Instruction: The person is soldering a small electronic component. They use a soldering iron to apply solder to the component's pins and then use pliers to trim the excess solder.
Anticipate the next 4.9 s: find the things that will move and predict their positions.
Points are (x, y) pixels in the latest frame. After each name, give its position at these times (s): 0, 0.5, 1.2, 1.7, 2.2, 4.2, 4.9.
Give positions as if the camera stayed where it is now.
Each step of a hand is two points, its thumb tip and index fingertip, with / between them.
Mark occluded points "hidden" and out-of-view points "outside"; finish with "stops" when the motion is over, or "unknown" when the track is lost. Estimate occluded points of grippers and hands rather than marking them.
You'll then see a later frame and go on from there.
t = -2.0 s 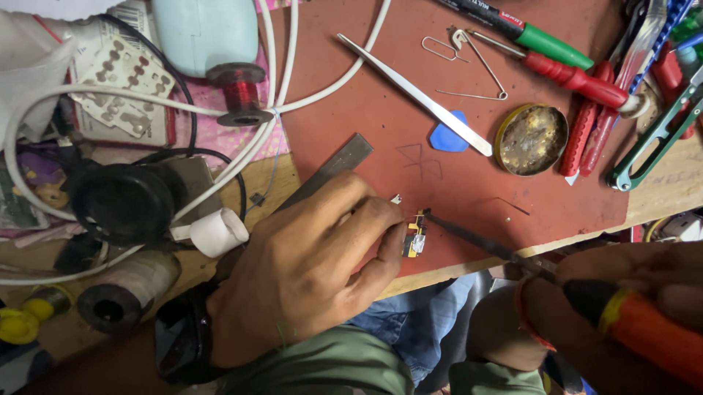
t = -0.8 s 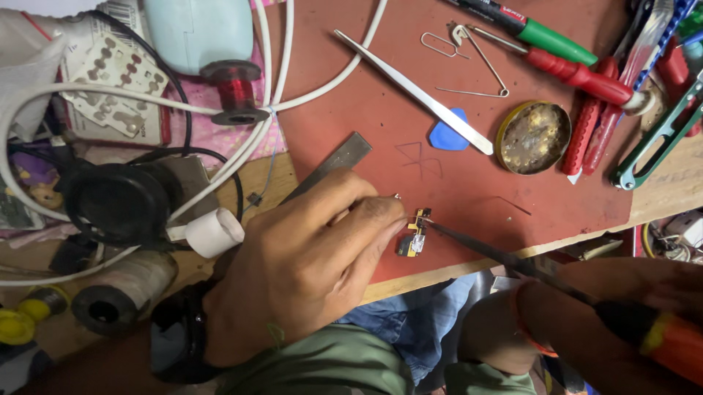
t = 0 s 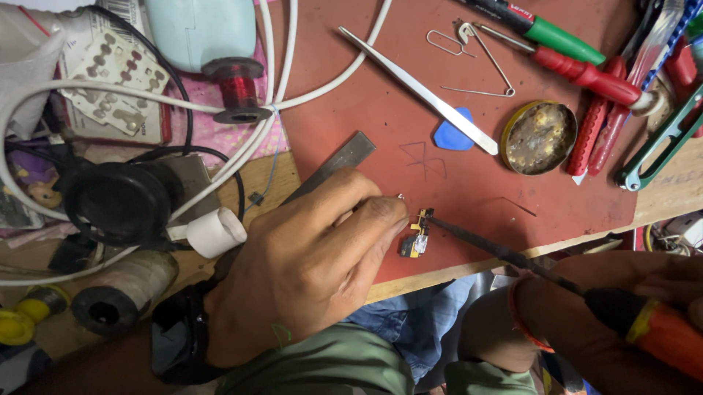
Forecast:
orange-handled soldering iron: (604, 304) (600, 307) (596, 301) (659, 328) (653, 320) hidden hidden
white cable with thin coloured wires: hidden hidden hidden (425, 214) (428, 217) (421, 208) (216, 179)
left hand: (398, 227)/(397, 212) (397, 225)/(396, 211) (400, 227)/(395, 215) (402, 223)/(397, 214) (401, 227)/(396, 214) (395, 218)/(384, 205) (219, 151)/(210, 134)
right hand: (686, 356)/(681, 335) (688, 356)/(681, 333) (702, 354)/(694, 332) outside outside unknown

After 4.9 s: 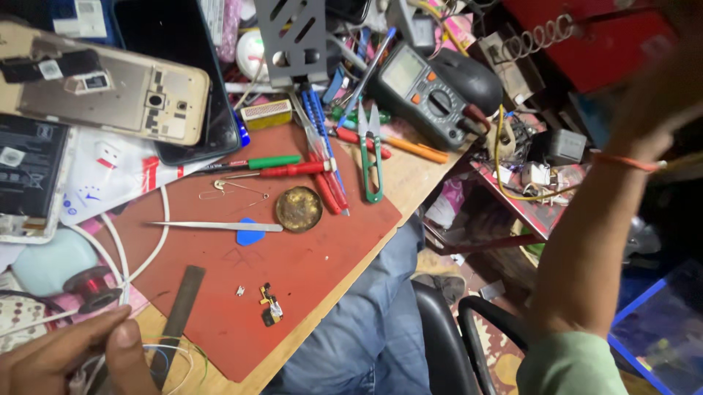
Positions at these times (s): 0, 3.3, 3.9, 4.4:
small black and gold circuit board: (270, 305) hidden (288, 302) (290, 306)
white cable with thin coloured wires: (148, 357) hidden (136, 344) (136, 344)
grey toothbrush: hidden outside (433, 275) (401, 305)
left hand: (129, 332)/(120, 323) (268, 245)/(261, 229) (300, 319)/(281, 291) (298, 323)/(292, 298)
right hand: outside/(688, 1) outside/(687, 153) (430, 288)/(423, 254) (405, 305)/(393, 303)

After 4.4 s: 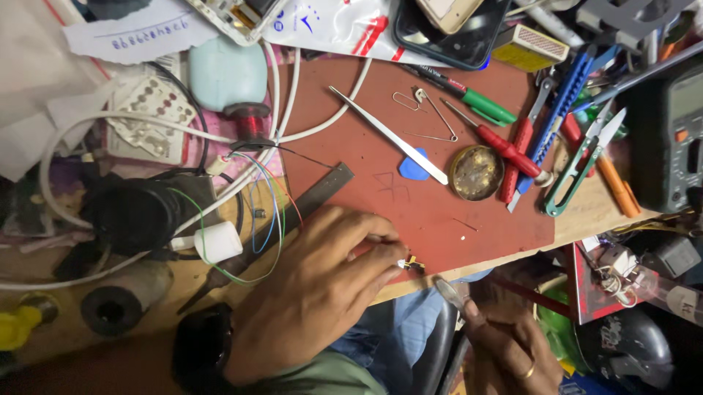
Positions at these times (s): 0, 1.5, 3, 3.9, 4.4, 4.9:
grey toothbrush: (466, 311) (441, 294) (426, 297) (458, 283) (480, 308) (450, 305)
left hand: (387, 276)/(398, 251) (392, 275)/(392, 256) (380, 290)/(395, 257) (384, 279)/(399, 254) (390, 279)/(398, 254) (390, 280)/(398, 250)
right hand: (466, 312)/(464, 307) (432, 307)/(432, 312) (423, 305)/(427, 309) (450, 299)/(452, 301) (479, 320)/(486, 317) (446, 318)/(454, 305)

